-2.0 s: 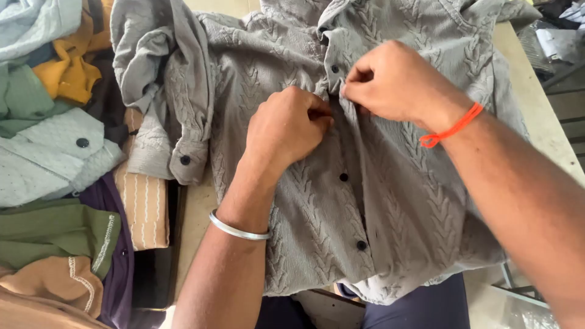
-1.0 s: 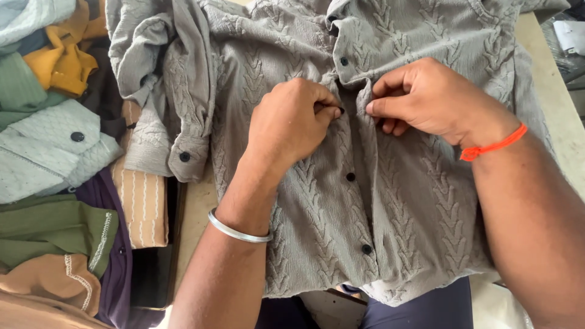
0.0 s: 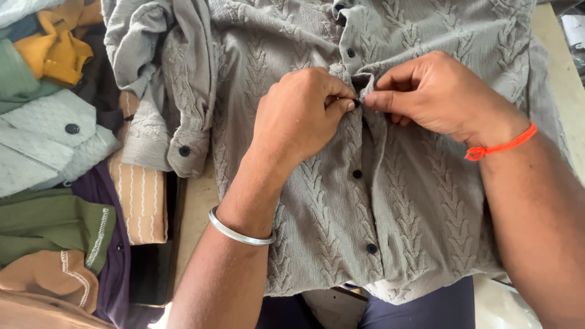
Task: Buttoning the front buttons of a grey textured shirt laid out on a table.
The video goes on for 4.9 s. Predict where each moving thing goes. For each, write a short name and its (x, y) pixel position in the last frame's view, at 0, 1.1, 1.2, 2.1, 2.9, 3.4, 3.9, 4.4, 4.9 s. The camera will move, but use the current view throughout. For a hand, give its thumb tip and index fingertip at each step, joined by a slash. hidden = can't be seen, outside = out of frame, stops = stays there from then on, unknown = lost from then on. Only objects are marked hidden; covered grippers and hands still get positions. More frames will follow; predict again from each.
grey textured button-up shirt: (359, 108) (359, 109) (360, 109) (358, 110) (362, 102) (362, 102) (361, 101) (358, 94) (360, 89)
left hand: (352, 102)/(349, 99) (353, 99)/(354, 93) (350, 100)/(353, 94) (350, 102)/(348, 94) (348, 100)/(352, 95) (346, 101)/(349, 98) (351, 106)/(352, 100) (353, 100)/(356, 80) (349, 97)/(349, 89)
right hand: (369, 100)/(370, 107) (367, 110)/(363, 110) (366, 110)/(364, 111) (363, 115)/(367, 110) (369, 102)/(375, 91) (366, 101)/(374, 94) (370, 96)/(376, 96) (368, 90)/(383, 93) (374, 89)/(383, 89)

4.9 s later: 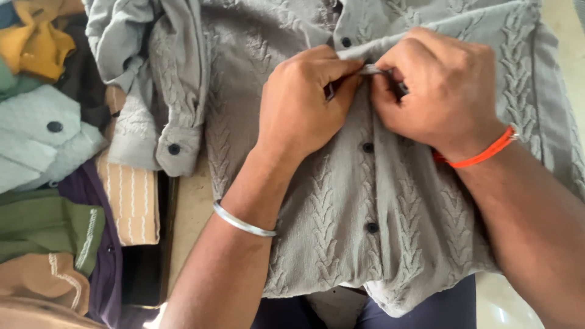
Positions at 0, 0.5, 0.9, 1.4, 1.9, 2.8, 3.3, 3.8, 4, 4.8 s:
grey textured button-up shirt: (367, 73) (364, 82) (380, 92) (380, 123) (394, 138) (378, 115) (356, 82) (372, 65) stops
left hand: (356, 82)/(356, 73) (353, 84)/(350, 81) (365, 88)/(366, 80) (369, 250)/(346, 162) (334, 311)/(344, 259) (355, 121)/(354, 116) (336, 100)/(338, 89) (350, 144)/(353, 129) (344, 138)/(352, 135) (359, 139)/(352, 135)
right hand: (383, 72)/(393, 73) (374, 79)/(384, 75) (396, 94)/(428, 94) (413, 206)/(416, 134) (467, 328)/(448, 297) (358, 154)/(385, 167) (354, 104)/(381, 115) (359, 141)/(400, 142) (365, 145)/(394, 140) (388, 133)/(395, 150)

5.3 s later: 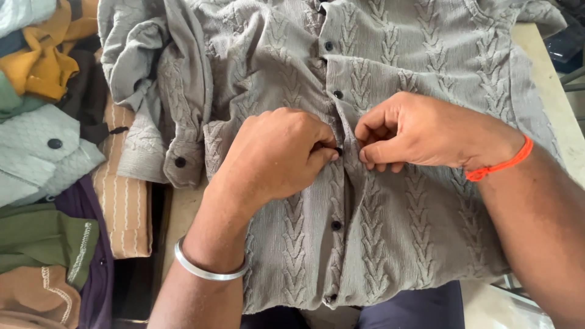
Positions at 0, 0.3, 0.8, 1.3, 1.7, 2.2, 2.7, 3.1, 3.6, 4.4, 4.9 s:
left hand: (332, 154)/(330, 148) (328, 153)/(328, 152) (328, 153)/(322, 150) (336, 155)/(332, 154) (336, 157)/(332, 156) (334, 156)/(334, 153) (333, 158)/(332, 153) (333, 158)/(327, 156) (328, 158)/(329, 155) (344, 159)/(355, 105) (341, 155)/(348, 144)
right hand: (362, 158)/(363, 164) (346, 152)/(356, 163) (357, 149)/(372, 155) (354, 147)/(359, 156) (355, 150)/(354, 156) (350, 163)/(360, 159) (356, 151)/(363, 151) (349, 148)/(352, 147) (352, 147)/(350, 145) (351, 154)/(353, 144) (363, 145)/(355, 124)

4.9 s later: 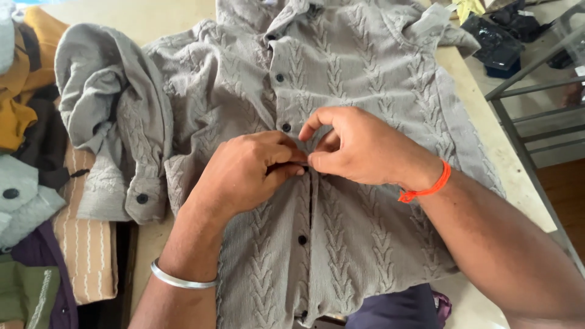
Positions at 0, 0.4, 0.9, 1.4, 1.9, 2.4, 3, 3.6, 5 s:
grey textured button-up shirt: (289, 128) (291, 129) (291, 134) (291, 131) (291, 129) (290, 129) (292, 128) (290, 126) (303, 120)
left hand: (296, 172)/(301, 161) (296, 171)/(300, 159) (299, 175)/(300, 167) (295, 177)/(300, 167) (294, 181)/(306, 170) (297, 183)/(305, 168) (293, 188)/(298, 170) (293, 182)/(299, 170) (292, 176)/(314, 139)
right hand: (313, 160)/(306, 142) (314, 166)/(303, 153) (422, 13)/(331, 71) (373, 53)/(320, 87) (317, 177)/(331, 192) (306, 189)/(323, 172) (318, 181)/(325, 175) (318, 175)/(322, 175) (310, 176)/(320, 170)

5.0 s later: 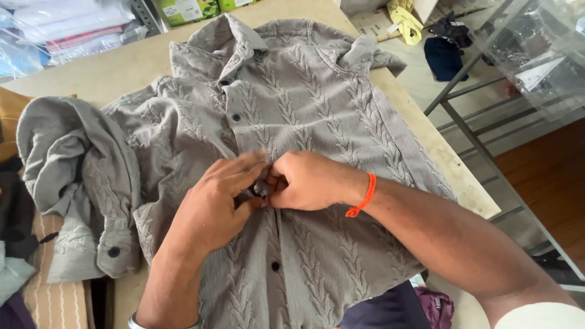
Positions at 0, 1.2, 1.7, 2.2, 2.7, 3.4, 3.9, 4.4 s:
left hand: (256, 203)/(269, 167) (259, 205)/(262, 193) (256, 203)/(261, 194) (255, 204)/(262, 194) (260, 204)/(262, 194) (263, 205)/(267, 201) (262, 198)/(262, 195) (262, 200)/(263, 192)
right hand: (273, 201)/(283, 193) (280, 193)/(280, 192) (279, 188)/(277, 189) (279, 200)/(281, 198) (282, 191)/(285, 191) (281, 193)/(287, 195) (279, 190)/(283, 197) (277, 204)/(280, 203)

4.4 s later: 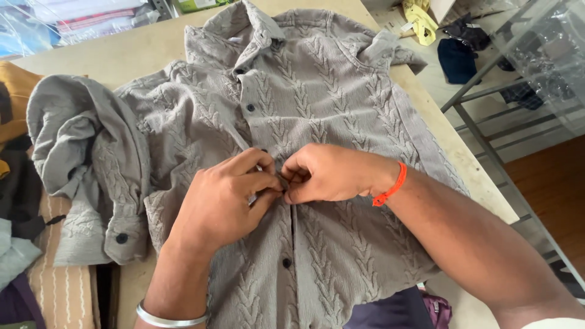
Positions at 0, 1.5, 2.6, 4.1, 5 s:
grey textured button-up shirt: (268, 149) (263, 155) (263, 155) (260, 161) (258, 160)
left hand: (271, 196)/(273, 188) (269, 193)/(269, 182) (263, 201)/(273, 188) (271, 196)/(269, 185) (272, 186)/(260, 187)
right hand: (286, 201)/(288, 200) (288, 195)/(286, 187) (284, 201)/(293, 188) (280, 190)/(287, 184) (289, 183)/(298, 180)

